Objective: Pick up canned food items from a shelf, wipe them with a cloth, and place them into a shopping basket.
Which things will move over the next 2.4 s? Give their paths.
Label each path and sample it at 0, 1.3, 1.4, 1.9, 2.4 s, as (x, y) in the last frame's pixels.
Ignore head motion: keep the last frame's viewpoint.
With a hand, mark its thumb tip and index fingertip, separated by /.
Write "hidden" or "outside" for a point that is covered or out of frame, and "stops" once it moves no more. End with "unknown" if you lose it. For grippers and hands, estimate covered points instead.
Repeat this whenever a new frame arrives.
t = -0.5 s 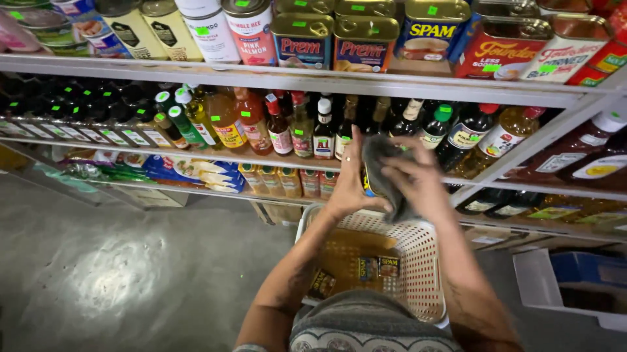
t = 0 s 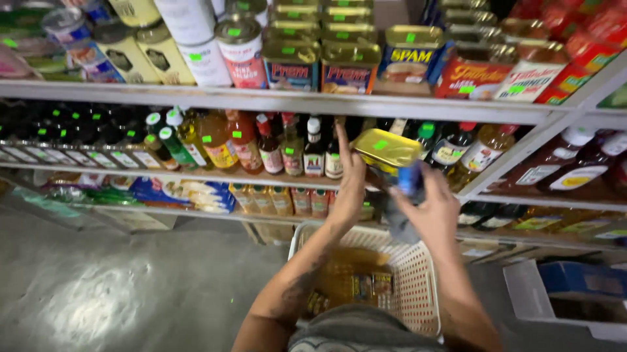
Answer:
blue SPAM can with gold lid: (386, 159) (413, 65) (412, 67) (410, 63) (408, 60)
grey cloth: (402, 215) (414, 131) (413, 132) (416, 135) (421, 148)
left hand: (365, 151)/(342, 119) (411, 99)/(408, 59) (411, 96)/(404, 57) (404, 109)/(400, 77) (391, 119)/(398, 73)
right hand: (389, 190)/(418, 162) (428, 90)/(435, 59) (428, 91)/(433, 59) (424, 96)/(426, 80) (408, 112)/(414, 77)

